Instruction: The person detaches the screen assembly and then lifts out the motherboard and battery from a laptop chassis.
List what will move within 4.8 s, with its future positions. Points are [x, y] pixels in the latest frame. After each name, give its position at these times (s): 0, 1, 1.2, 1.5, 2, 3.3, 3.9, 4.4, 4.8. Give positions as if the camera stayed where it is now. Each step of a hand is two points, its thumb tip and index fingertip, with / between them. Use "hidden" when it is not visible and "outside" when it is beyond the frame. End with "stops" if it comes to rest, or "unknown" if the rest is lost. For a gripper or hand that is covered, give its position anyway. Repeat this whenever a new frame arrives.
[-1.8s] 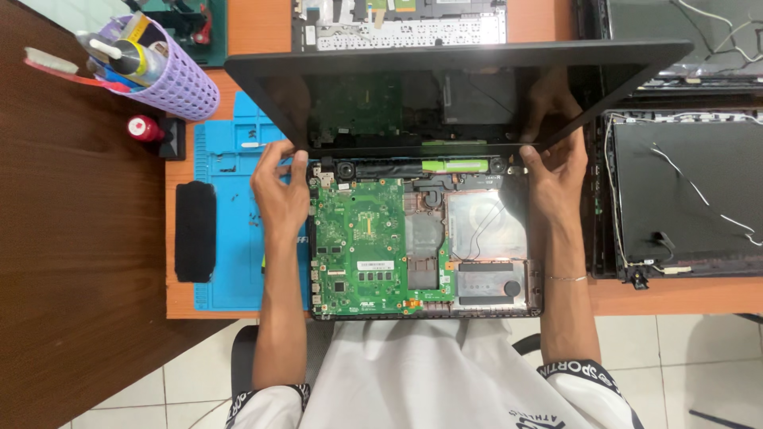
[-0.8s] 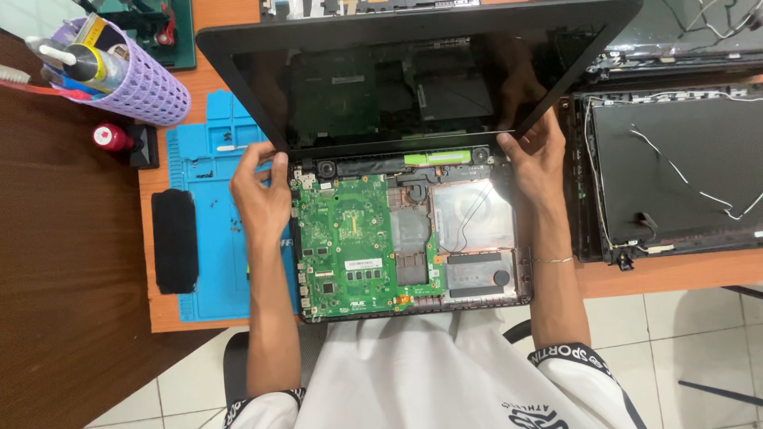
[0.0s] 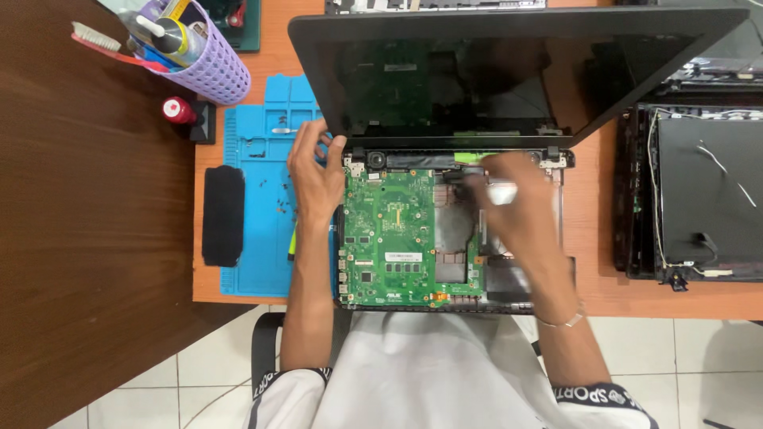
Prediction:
right hand: [469, 183]/[483, 166] [375, 183]/[377, 178] [375, 181]/[377, 176] [375, 180]/[376, 174] [377, 178]/[379, 174] [375, 185]/[376, 179] [380, 182]/[380, 175] [378, 187]/[377, 180] [377, 192]/[375, 183]

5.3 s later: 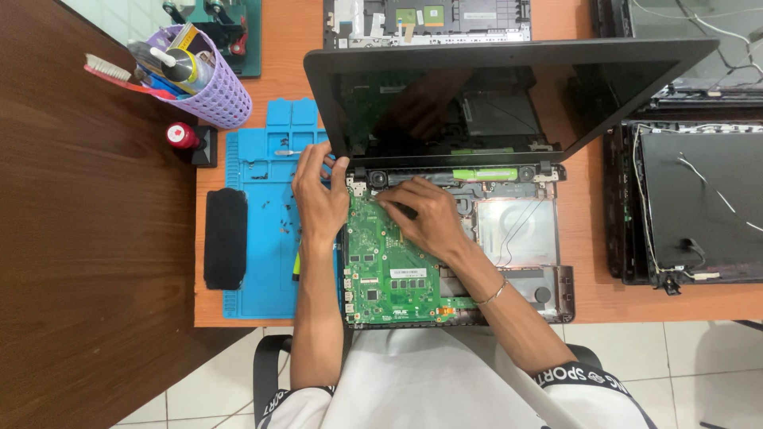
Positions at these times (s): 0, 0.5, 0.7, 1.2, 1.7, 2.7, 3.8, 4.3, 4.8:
black ASUS laptop screen assembly: [480, 101] [472, 104] [471, 108] [465, 104] [472, 107] [475, 102] [474, 174] [482, 178] [473, 131]
left hand: [343, 158]/[338, 146] [344, 160]/[335, 148] [345, 161]/[337, 150] [344, 160]/[338, 149] [346, 160]/[337, 152] [349, 164]/[343, 150] [349, 223]/[343, 204] [358, 230]/[357, 213] [332, 185]/[336, 180]
right hand: [385, 206]/[381, 196] [422, 186]/[424, 180] [501, 162]/[507, 162] [575, 153]/[574, 145] [575, 152]/[579, 153] [587, 165]/[583, 155] [599, 295]/[592, 208] [592, 281]/[600, 210] [595, 202]/[598, 159]

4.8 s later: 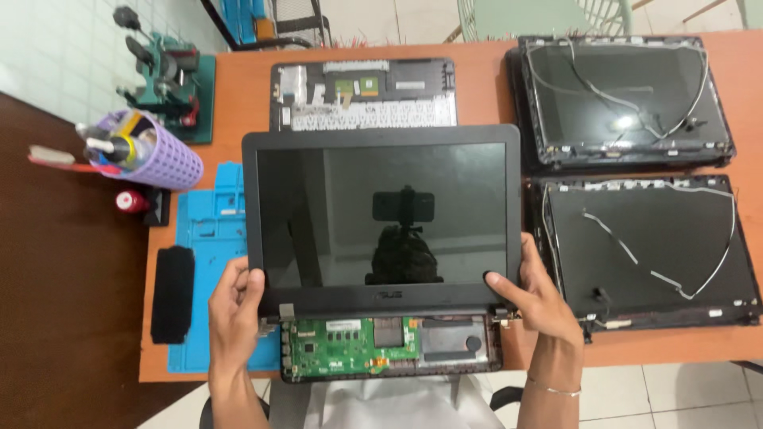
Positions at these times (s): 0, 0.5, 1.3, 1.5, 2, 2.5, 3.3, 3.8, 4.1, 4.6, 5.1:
black ASUS laptop screen assembly: [384, 218] [387, 98] outside [354, 21] [359, 68] [359, 79] [358, 91] [353, 88] [354, 86] stops
left hand: [260, 271]/[268, 262] [207, 144]/[222, 147] [211, 16]/[221, 26] [235, 46]/[241, 54] [251, 90]/[247, 89] [256, 104]/[245, 99] [249, 80]/[246, 79] [255, 80]/[243, 78] [254, 81]/[248, 72] stops
right hand: [490, 278]/[496, 237] [558, 126]/[551, 93] outside [462, 29]/[473, 14] [450, 81]/[464, 64] [449, 93]/[471, 77] [456, 88]/[465, 67] [451, 85]/[461, 67] [451, 85]/[461, 67] [460, 84]/[466, 63] [459, 88]/[467, 63]

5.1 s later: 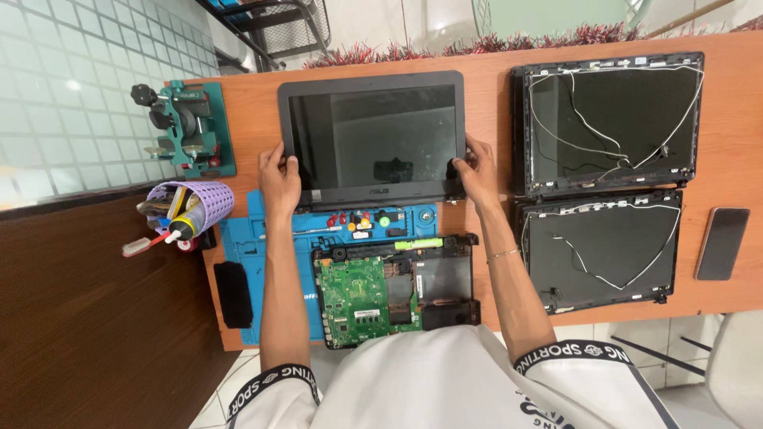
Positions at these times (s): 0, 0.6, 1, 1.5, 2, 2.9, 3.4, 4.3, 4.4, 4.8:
left hand: [291, 157]/[283, 141] [288, 158]/[281, 138] [287, 157]/[278, 140] [270, 200]/[276, 200] [362, 292]/[364, 287] [379, 296]/[381, 283] [339, 292]/[326, 281] [331, 287]/[325, 277] stops
right hand: [456, 162]/[464, 132] [454, 161]/[462, 128] [457, 161]/[468, 132] [472, 215]/[477, 195] [422, 305]/[421, 291] [397, 282]/[398, 277] [397, 274]/[402, 271] [399, 266]/[403, 263] stops

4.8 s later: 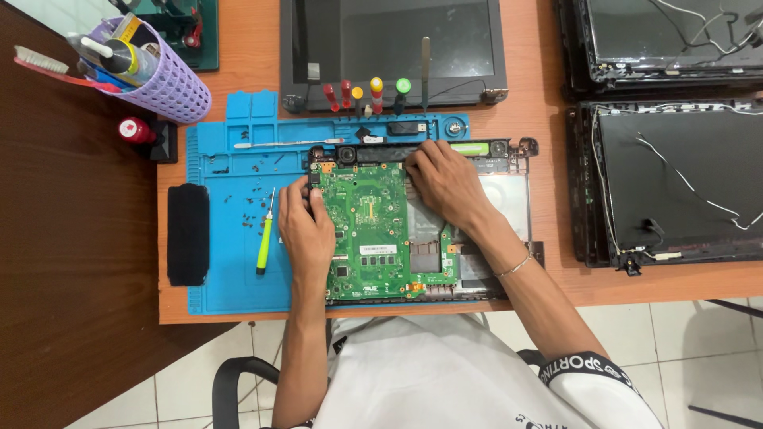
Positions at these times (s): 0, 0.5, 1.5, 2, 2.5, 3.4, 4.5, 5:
left hand: [315, 192]/[307, 180] [315, 191]/[308, 181] [315, 190]/[307, 180] [314, 190]/[307, 180] [314, 191]/[305, 182] [314, 244]/[308, 224] stops
right hand: [410, 170]/[416, 164] [409, 169]/[414, 165] [409, 170]/[415, 166] [412, 170]/[416, 164] [408, 179]/[414, 166] [407, 251]/[410, 231] [404, 239]/[415, 234] [403, 233]/[411, 232]

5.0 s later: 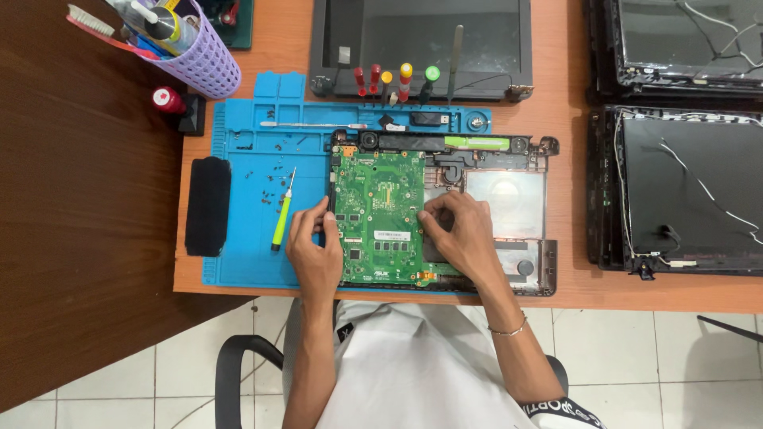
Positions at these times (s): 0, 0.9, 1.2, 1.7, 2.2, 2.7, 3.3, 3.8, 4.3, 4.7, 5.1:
left hand: [329, 215]/[327, 199] [329, 216]/[328, 199] [330, 217]/[329, 200] [329, 218]/[328, 201] [325, 222]/[325, 203] [324, 225]/[326, 206] [326, 225]/[328, 206] [332, 226]/[332, 206] [389, 238]/[395, 224] stops
right hand: [420, 216]/[428, 216] [422, 215]/[430, 218] [421, 217]/[429, 222] [417, 217]/[429, 225] [417, 218]/[429, 227] [416, 219]/[426, 226] [418, 220]/[427, 228] [436, 274]/[435, 255] [433, 288]/[433, 277] stops

